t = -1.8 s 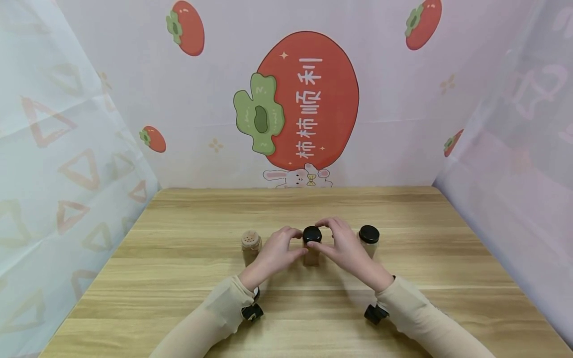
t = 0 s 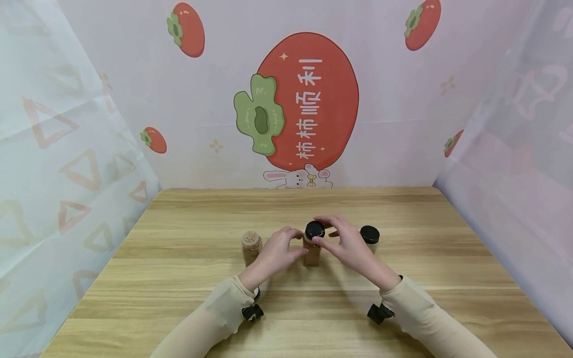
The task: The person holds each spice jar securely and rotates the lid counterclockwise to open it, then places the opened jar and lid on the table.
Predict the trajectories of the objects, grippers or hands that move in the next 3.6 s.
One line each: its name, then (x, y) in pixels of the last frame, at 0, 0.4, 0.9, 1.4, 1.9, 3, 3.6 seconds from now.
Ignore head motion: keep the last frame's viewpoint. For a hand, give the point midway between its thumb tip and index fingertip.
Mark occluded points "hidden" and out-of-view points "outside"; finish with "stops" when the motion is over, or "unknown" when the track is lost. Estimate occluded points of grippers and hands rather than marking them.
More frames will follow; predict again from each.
black spice jar lid: (314, 230) (318, 230) (320, 230) (324, 233) (325, 234) (328, 245) (328, 252)
right hand: (314, 230) (317, 230) (321, 231) (323, 232) (324, 234) (327, 246) (327, 254)

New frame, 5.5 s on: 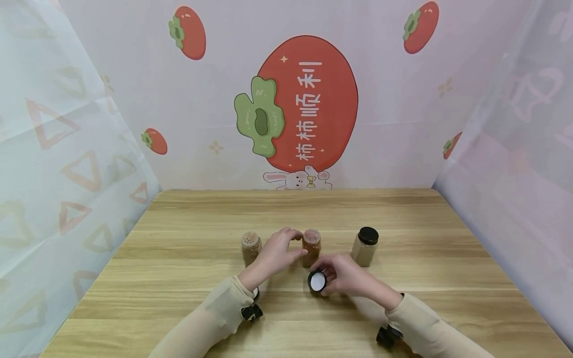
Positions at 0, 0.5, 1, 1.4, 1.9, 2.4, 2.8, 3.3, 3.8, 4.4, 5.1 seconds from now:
right hand: (318, 285) (314, 286) (313, 286) (314, 286) (314, 285) (319, 281) (327, 276) (340, 273) (351, 272) (369, 262) (383, 244)

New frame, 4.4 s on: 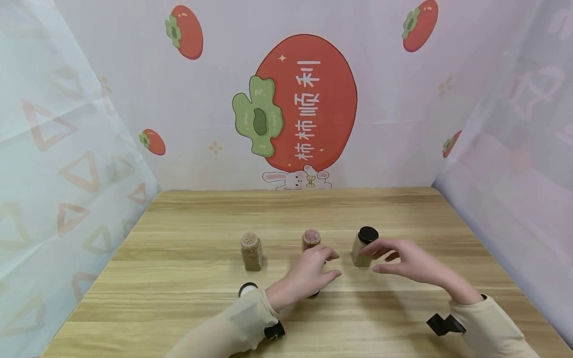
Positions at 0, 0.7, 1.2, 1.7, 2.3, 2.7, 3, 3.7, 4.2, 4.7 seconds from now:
left hand: (340, 267) (355, 255) (358, 248) stops
right hand: (369, 263) (383, 244) (377, 236) stops

